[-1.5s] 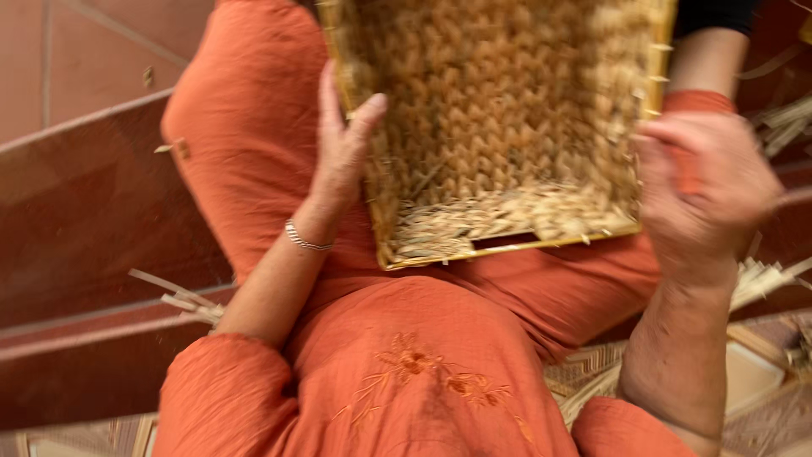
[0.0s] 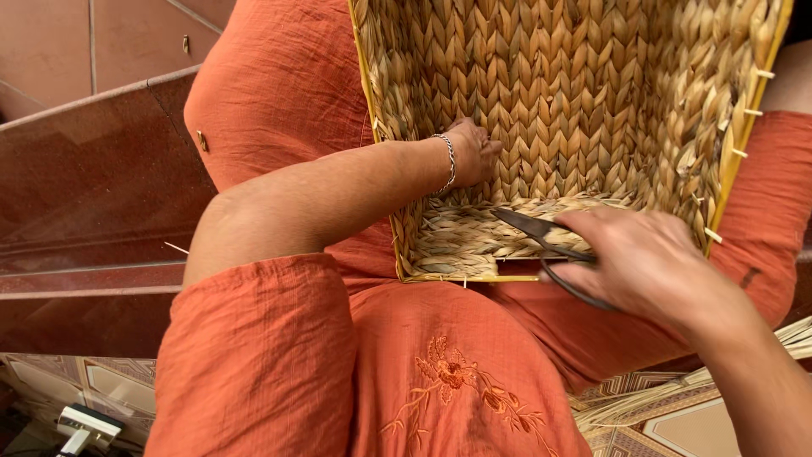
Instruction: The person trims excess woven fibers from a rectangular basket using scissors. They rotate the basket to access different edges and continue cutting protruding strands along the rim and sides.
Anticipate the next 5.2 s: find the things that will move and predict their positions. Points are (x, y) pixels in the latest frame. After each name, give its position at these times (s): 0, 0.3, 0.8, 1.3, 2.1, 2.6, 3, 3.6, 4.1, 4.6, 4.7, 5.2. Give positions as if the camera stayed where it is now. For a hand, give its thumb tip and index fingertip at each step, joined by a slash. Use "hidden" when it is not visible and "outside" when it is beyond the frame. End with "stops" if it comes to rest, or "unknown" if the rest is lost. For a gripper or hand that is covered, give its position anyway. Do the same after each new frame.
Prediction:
rectangular woven basket: (558, 121) (561, 123) (560, 125) (566, 122) (566, 113) (567, 108) (570, 112) (575, 108) stops
dark metal scissors: (548, 244) (495, 215) (480, 211) (473, 208) (479, 208) (477, 211) (462, 210) (471, 209) (463, 212) (479, 224) (478, 222) (467, 235)
left hand: (450, 183)/(473, 170) (455, 190)/(470, 171) (467, 187)/(469, 166) (464, 190)/(473, 173) (455, 57)/(467, 38) (379, 169)/(395, 169) (430, 186)/(444, 191) (431, 180)/(448, 185) (432, 184)/(444, 185) (424, 188)/(443, 200) (416, 192)/(438, 204) (426, 198)/(445, 208)
right hand: (554, 272)/(561, 209) (499, 238)/(502, 189) (480, 230)/(483, 199) (472, 221)/(478, 211) (483, 219)/(485, 197) (480, 219)/(483, 202) (461, 221)/(484, 216) (470, 221)/(480, 211) (461, 221)/(480, 213) (476, 231)/(483, 216) (476, 234)/(482, 216) (463, 247)/(471, 232)

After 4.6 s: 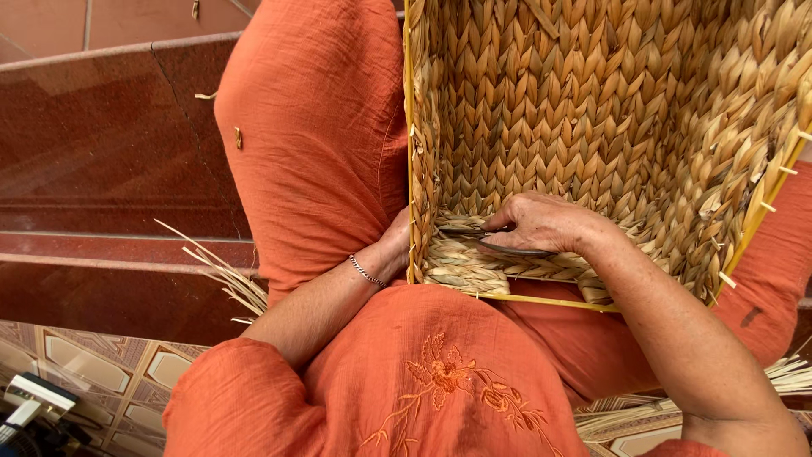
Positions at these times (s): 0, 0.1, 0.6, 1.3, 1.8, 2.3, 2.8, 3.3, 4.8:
rectangular woven basket: (594, 133) (591, 141) (590, 137) (570, 138) (568, 134) (573, 118) (570, 109) (561, 121) (547, 117)
dark metal scissors: (485, 239) (485, 237) (472, 249) (473, 193) (463, 199) (459, 191) (453, 137) (433, 119) (430, 72)
left hand: (429, 193)/(445, 206) (421, 197)/(440, 210) (429, 203)/(447, 214) (414, 169)/(427, 173) (420, 165)/(430, 171) (425, 158)/(435, 161) (386, 50)/(431, 56) (380, 69)/(422, 76) (401, 87)/(404, 95)
right hand: (483, 246)/(488, 230) (483, 249)/(488, 231) (469, 260)/(475, 245) (464, 201)/(471, 190) (456, 204)/(456, 197) (454, 200)/(463, 186) (448, 127)/(446, 121) (428, 124)/(444, 108) (421, 74)/(434, 54)

